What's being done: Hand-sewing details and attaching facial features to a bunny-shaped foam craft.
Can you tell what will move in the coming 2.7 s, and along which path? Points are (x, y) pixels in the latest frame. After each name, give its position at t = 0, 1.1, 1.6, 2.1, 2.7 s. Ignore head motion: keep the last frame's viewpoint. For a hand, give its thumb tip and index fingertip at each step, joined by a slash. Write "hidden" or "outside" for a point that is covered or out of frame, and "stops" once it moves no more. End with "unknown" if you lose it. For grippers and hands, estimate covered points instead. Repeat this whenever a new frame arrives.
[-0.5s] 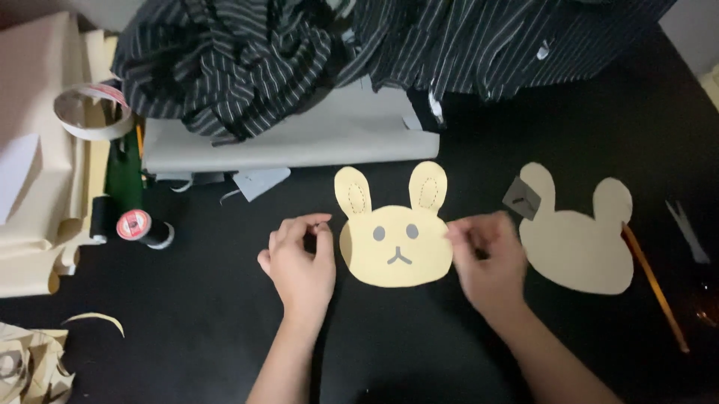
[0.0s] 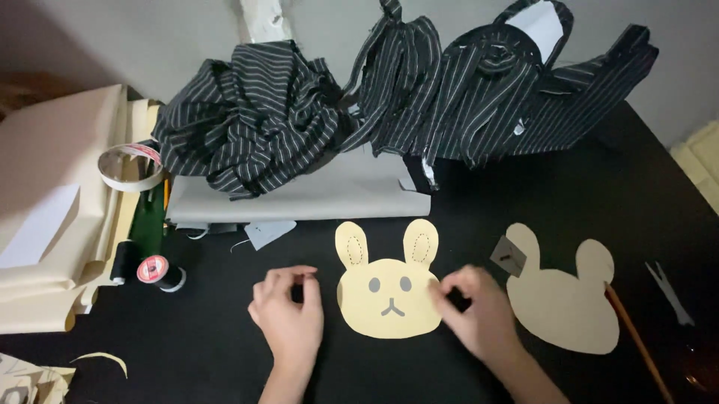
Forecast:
gray Y-shaped mouth piece: (392, 307) (393, 311) (483, 278) stops
gray oval eye piece: (374, 285) (374, 285) (374, 285) (372, 276) (382, 268)
left hand: (304, 280)/(315, 274) (347, 273)/(346, 274) (341, 259)/(344, 264) (343, 256)/(349, 263) (373, 270)/(370, 264)
right hand: (432, 293)/(442, 296) (401, 314)/(416, 312) (466, 278)/(477, 277) (373, 280)/(385, 280) (384, 271)/(394, 273)

